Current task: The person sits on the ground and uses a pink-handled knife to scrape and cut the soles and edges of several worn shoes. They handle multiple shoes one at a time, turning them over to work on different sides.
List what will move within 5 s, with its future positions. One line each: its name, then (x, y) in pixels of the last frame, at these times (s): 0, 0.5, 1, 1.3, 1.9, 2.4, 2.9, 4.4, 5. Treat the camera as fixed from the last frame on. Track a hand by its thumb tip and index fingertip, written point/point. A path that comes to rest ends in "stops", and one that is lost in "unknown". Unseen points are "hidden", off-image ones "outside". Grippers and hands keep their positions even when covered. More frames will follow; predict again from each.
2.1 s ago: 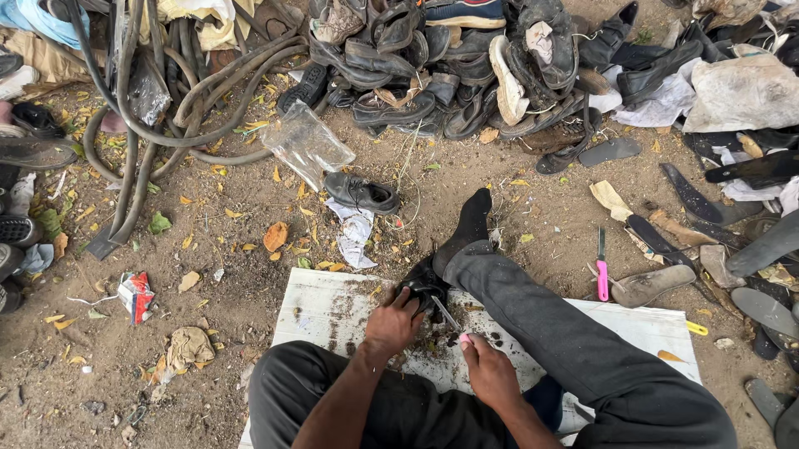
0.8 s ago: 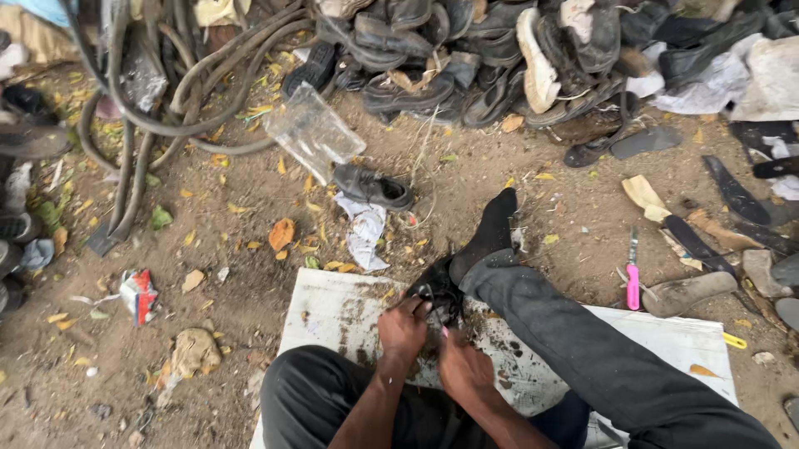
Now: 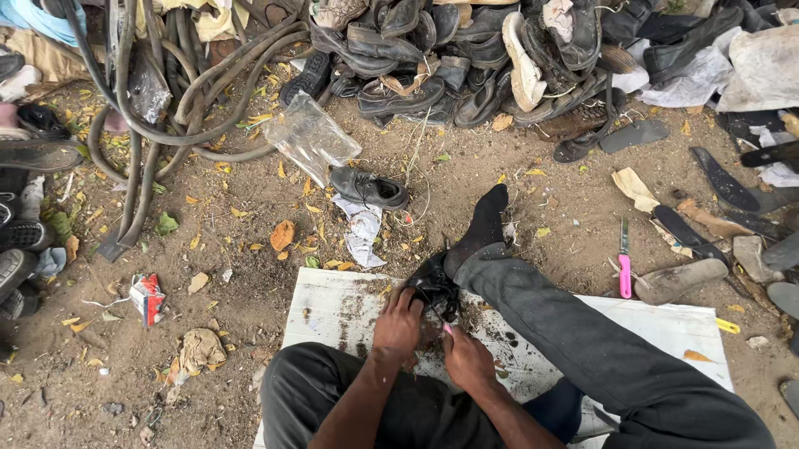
pink-handled knife: (444, 324) (438, 331) (433, 318) (432, 346) (437, 345) (444, 327) (443, 355) (466, 376) (464, 364)
black leather shoe: (432, 286) (433, 288) (432, 287) (433, 290) (433, 289) (446, 288) (457, 294) (463, 302) (471, 300)
left hand: (414, 312)/(414, 304) (419, 300)/(414, 294) (415, 299)/(410, 298) (421, 304)/(412, 301) (422, 311)/(416, 298) (440, 310)/(435, 312) (447, 310)/(442, 315) (462, 311)/(460, 311) (456, 306)/(454, 308)
right hand: (446, 339)/(451, 341) (440, 340)/(443, 328) (436, 331)/(426, 339) (433, 337)/(426, 350) (443, 349)/(431, 353) (443, 340)/(440, 344) (443, 362)/(440, 361) (466, 369)/(472, 368) (456, 367)/(450, 370)

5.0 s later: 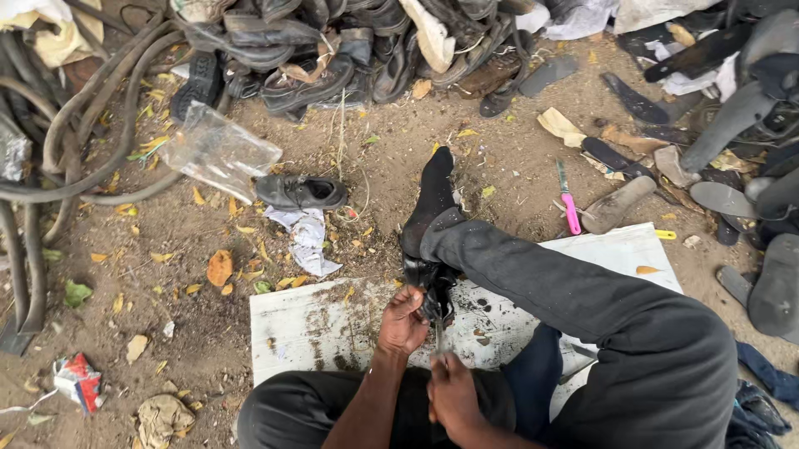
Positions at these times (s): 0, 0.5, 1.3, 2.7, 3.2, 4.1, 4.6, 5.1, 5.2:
pink-handled knife: (439, 347) (439, 346) (438, 292) (428, 300) (424, 275) (411, 284) (415, 328) stops
black leather shoe: (429, 284) (429, 290) (377, 281) (372, 282) (380, 277) (383, 277) (384, 279) (390, 277) (395, 275)
left hand: (417, 294)/(415, 297) (428, 329)/(439, 299) (423, 276)/(414, 271) (406, 252)/(396, 253) (401, 259)/(389, 256) (399, 262)/(398, 263) (383, 260)/(374, 261) (383, 253)/(375, 252) (401, 262)/(403, 256)
right hand: (432, 353)/(428, 356) (436, 347)/(430, 354) (436, 293)/(442, 294) (426, 307)/(425, 311) (427, 283)/(430, 289) (421, 295)/(421, 297) (415, 327)/(418, 330) (417, 350)/(419, 354) (415, 338)/(419, 345)

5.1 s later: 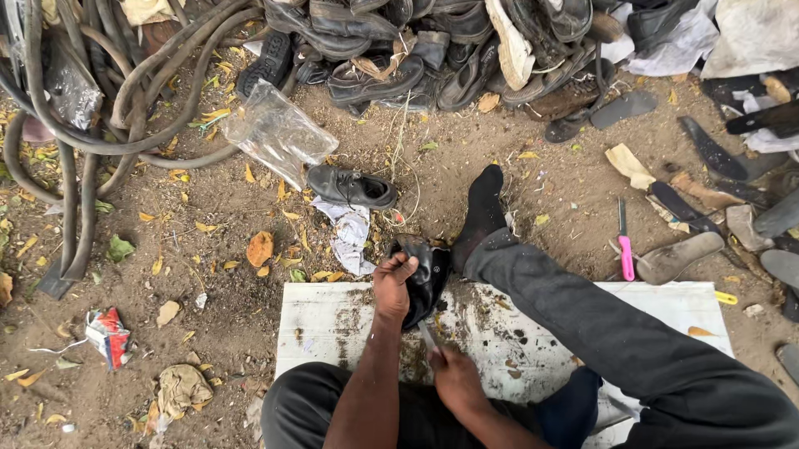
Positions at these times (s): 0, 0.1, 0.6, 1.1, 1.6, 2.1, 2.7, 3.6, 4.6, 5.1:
pink-handled knife: (433, 345) (434, 341) (447, 322) (450, 350) (432, 346) (420, 369) (422, 326) (420, 256) (434, 318) (441, 340)
black leather shoe: (418, 284) (423, 283) (422, 279) (425, 288) (421, 287) (407, 283) (393, 289) (390, 287) (384, 304) (369, 320)
left hand: (416, 260)/(408, 257) (432, 272)/(434, 266) (435, 276)/(420, 267) (434, 275)/(432, 275) (419, 271)/(409, 271) (401, 268)/(405, 262) (389, 279)/(375, 302) (410, 273)/(404, 282) (398, 279)/(392, 282) (380, 290)/(372, 292)
right hand: (431, 362)/(432, 366) (432, 350)/(433, 357) (447, 331)/(456, 343) (448, 352)/(452, 354) (428, 356)/(424, 359) (417, 353)/(409, 353) (424, 352)/(428, 327) (438, 293)/(428, 264) (445, 339)/(432, 312) (456, 358)/(442, 335)

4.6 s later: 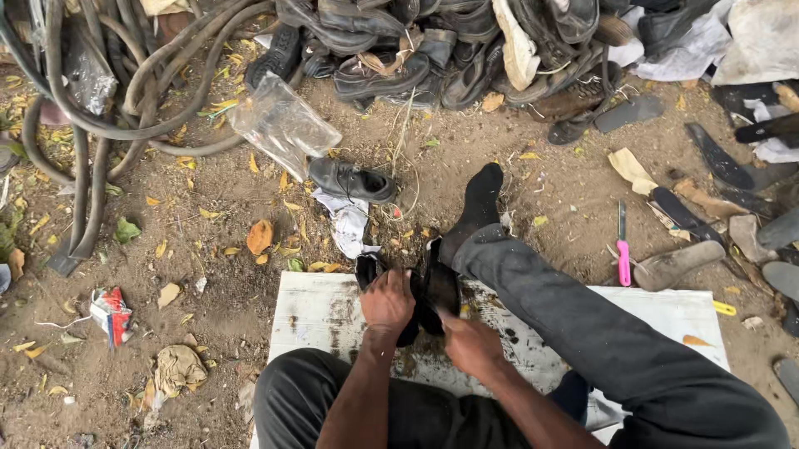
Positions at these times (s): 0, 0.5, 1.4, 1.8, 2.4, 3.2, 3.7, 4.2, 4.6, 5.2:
pink-handled knife: (439, 313) (444, 334) (478, 327) (477, 312) (481, 314) (445, 306) (433, 304) (426, 292) (421, 289) (421, 298)
black leather shoe: (390, 297) (374, 312) (390, 301) (387, 291) (386, 290) (373, 287) (379, 287) (387, 299) (387, 299) (367, 290)
black rubber shoe sole: (438, 284) (438, 284) (438, 284) (438, 284) (438, 284) (433, 278) (429, 264) (421, 261) stops
dark insole: hidden hidden hidden hidden (446, 280) (446, 280) (446, 280) (430, 273) (391, 149) hidden
left hand: (404, 273)/(398, 275) (386, 282)/(378, 284) (410, 285)/(401, 261) (430, 306)/(419, 279) (437, 307)/(418, 287) (427, 303)/(415, 286) (433, 309)/(412, 274) (391, 263)/(380, 270) (352, 154)/(341, 158) (332, 279)/(331, 294)
right hand: (449, 334)/(437, 307) (458, 353)/(446, 330) (486, 342)/(481, 319) (487, 347)/(485, 307) (487, 328)/(479, 313) (457, 325)/(448, 312) (442, 312)/(432, 297) (441, 318)/(434, 289) (440, 319)/(432, 289) (433, 318)/(427, 295)

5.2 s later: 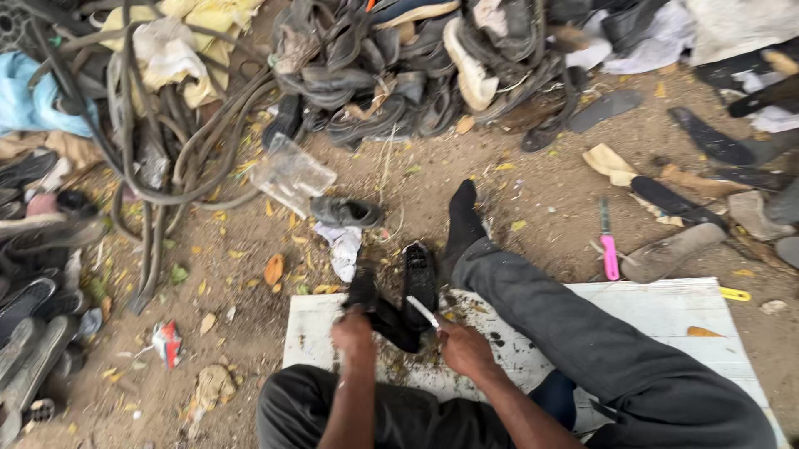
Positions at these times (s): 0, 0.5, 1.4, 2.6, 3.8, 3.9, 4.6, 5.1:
pink-handled knife: (428, 317) (456, 335) (479, 325) (452, 348) (409, 406) (410, 406) (415, 308) (410, 314)
black leather shoe: (380, 312) (583, 48) hidden hidden hidden hidden hidden hidden
dusty black lace-up shoe: (346, 212) (346, 212) (346, 212) (390, 281) (376, 301) (379, 300) (387, 284) (394, 279)
black rubber shoe sole: (419, 284) (419, 284) (333, 294) hidden hidden hidden hidden hidden
left hand: (354, 305)/(355, 318) (557, 230)/(570, 182) (291, 314)/(295, 302) (391, 305)/(380, 300) (392, 324)/(388, 309) (386, 317)/(389, 312) (389, 313)/(395, 300) (391, 311)/(394, 310)
right hand: (440, 335)/(435, 314) (446, 340)/(443, 320) (490, 351)/(487, 318) (457, 368)/(457, 337) (429, 437)/(420, 397) (431, 437)/(422, 401) (428, 329)/(421, 303) (438, 348)/(428, 322)

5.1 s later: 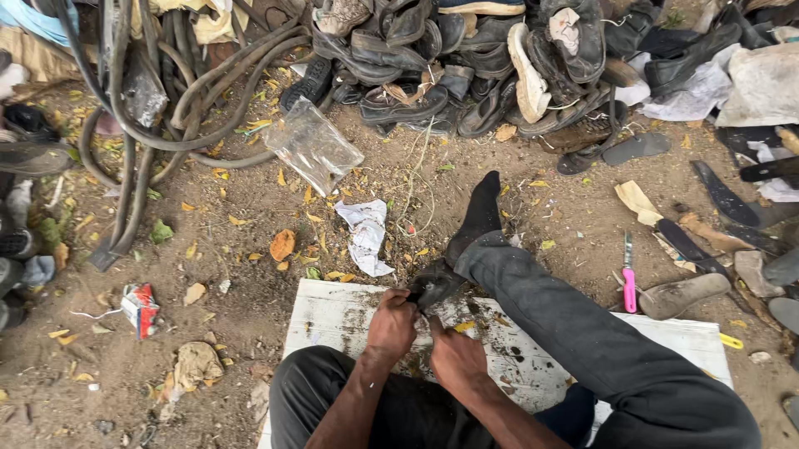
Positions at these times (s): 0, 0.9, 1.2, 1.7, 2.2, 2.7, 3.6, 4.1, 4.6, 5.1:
pink-handled knife: (427, 319) (435, 352) (451, 358) (471, 374) (473, 354) (480, 364) (457, 315) (454, 312) (460, 325) (445, 345)
dusty black lace-up shoe: (432, 286) (440, 290) (451, 303) (469, 309) (477, 309) (461, 298) (416, 305) (427, 309) stops
left hand: (410, 314)/(412, 313) (428, 316)/(426, 311) (450, 327)/(450, 323) (473, 324)/(474, 316) (476, 317)/(484, 315) (454, 343)/(458, 333) (450, 284)/(447, 281) (451, 289)/(443, 292) (438, 287)/(436, 286) (432, 283)/(433, 283)
right hand: (455, 357)/(445, 329) (438, 354)/(432, 350) (447, 372)/(445, 371) (468, 373)/(468, 369) (464, 362)/(458, 359) (478, 370)/(475, 367) (454, 330)/(453, 331) (457, 315)/(451, 307) (458, 333)/(457, 326) (448, 356)/(444, 359)

